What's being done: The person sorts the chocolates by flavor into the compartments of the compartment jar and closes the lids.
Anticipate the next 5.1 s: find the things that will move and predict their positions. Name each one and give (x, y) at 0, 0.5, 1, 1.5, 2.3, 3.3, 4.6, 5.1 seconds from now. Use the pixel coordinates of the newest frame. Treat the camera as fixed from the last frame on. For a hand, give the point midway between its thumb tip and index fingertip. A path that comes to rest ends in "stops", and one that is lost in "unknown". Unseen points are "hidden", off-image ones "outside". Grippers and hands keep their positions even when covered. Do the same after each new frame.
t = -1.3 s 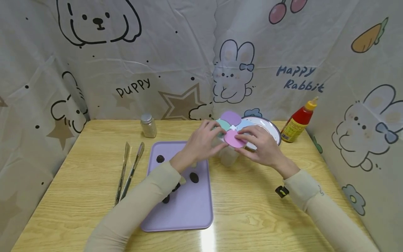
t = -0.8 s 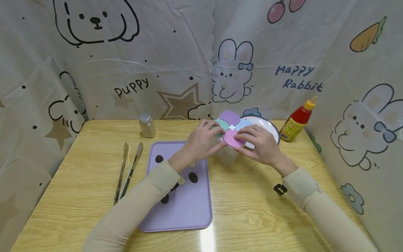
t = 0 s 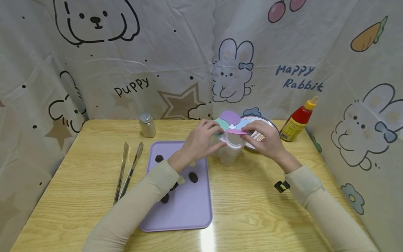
pink jar lid: (236, 132) (235, 123) stops
metal tongs: (127, 172) (127, 172) (127, 172) (127, 172) (127, 173) (121, 161) (136, 164) (137, 164)
left hand: (224, 139) (224, 139) (223, 139) (176, 147) (130, 170) (121, 165) (134, 165) (134, 166)
right hand: (241, 133) (242, 122) stops

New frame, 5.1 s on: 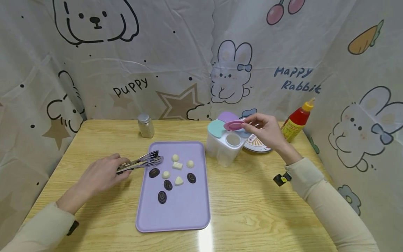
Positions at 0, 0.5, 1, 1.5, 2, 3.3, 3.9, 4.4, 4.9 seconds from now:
metal tongs: (135, 164) (137, 164) (142, 163) (157, 159) (180, 150) (214, 138) (197, 144) (177, 165) (170, 180)
round dark chocolate: (157, 157) (159, 156) (163, 155) (179, 151) (203, 143) (233, 136) (226, 156) stops
left hand: (132, 166) (133, 167) (137, 166) (151, 162) (173, 154) (203, 141) (187, 148) (167, 169) (164, 182)

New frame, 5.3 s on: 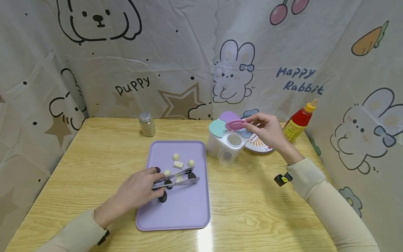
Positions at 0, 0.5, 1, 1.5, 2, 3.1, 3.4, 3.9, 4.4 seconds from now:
metal tongs: (173, 180) (173, 180) (173, 175) (180, 161) (205, 146) (210, 141) (190, 148) (149, 161) (130, 173)
oval dark chocolate: (192, 176) (193, 177) (194, 171) (204, 155) (228, 143) (224, 158) stops
left hand: (166, 182) (166, 182) (166, 177) (173, 164) (195, 150) (200, 145) (180, 152) (143, 164) (126, 176)

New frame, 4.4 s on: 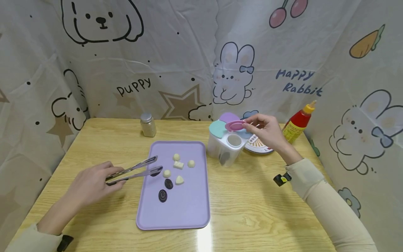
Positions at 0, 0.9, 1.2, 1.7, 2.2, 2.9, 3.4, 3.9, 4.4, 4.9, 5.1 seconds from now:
metal tongs: (131, 173) (132, 176) (134, 175) (138, 170) (154, 158) (193, 148) (215, 139) (215, 138) (200, 143) (164, 164) (153, 173)
oval dark chocolate: (155, 172) (155, 170) (156, 169) (161, 163) (179, 152) (217, 144) (236, 138) (235, 137) hidden hidden hidden
left hand: (127, 176) (128, 178) (129, 177) (133, 173) (148, 163) (183, 151) (204, 142) (205, 140) (190, 146) (156, 166) (147, 175)

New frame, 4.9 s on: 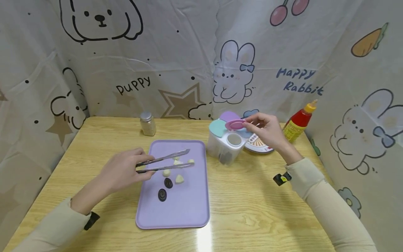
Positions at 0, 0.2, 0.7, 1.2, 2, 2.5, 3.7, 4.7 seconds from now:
metal tongs: (163, 163) (153, 172) (145, 186) (144, 186) (149, 185) (151, 186) (198, 144) (212, 136)
oval dark chocolate: (168, 183) (168, 183) (168, 183) (168, 183) (173, 182) (175, 183) (224, 142) (233, 138)
left hand: (156, 165) (146, 174) (140, 187) (140, 187) (143, 186) (144, 186) (187, 147) (201, 138)

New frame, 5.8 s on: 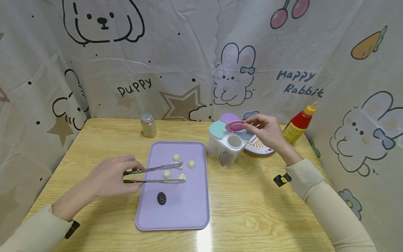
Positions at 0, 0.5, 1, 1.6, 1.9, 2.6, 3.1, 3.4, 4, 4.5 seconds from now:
metal tongs: (153, 175) (138, 196) (134, 202) (137, 200) (144, 196) (164, 177) (184, 161) (197, 151) (212, 139) (213, 139)
oval dark chocolate: (161, 198) (161, 198) (161, 198) (164, 196) (170, 193) (190, 174) (210, 159) (222, 148) (234, 137) (234, 138)
left hand: (144, 177) (131, 197) (129, 204) (132, 202) (138, 198) (156, 179) (176, 164) (186, 154) (201, 141) (201, 142)

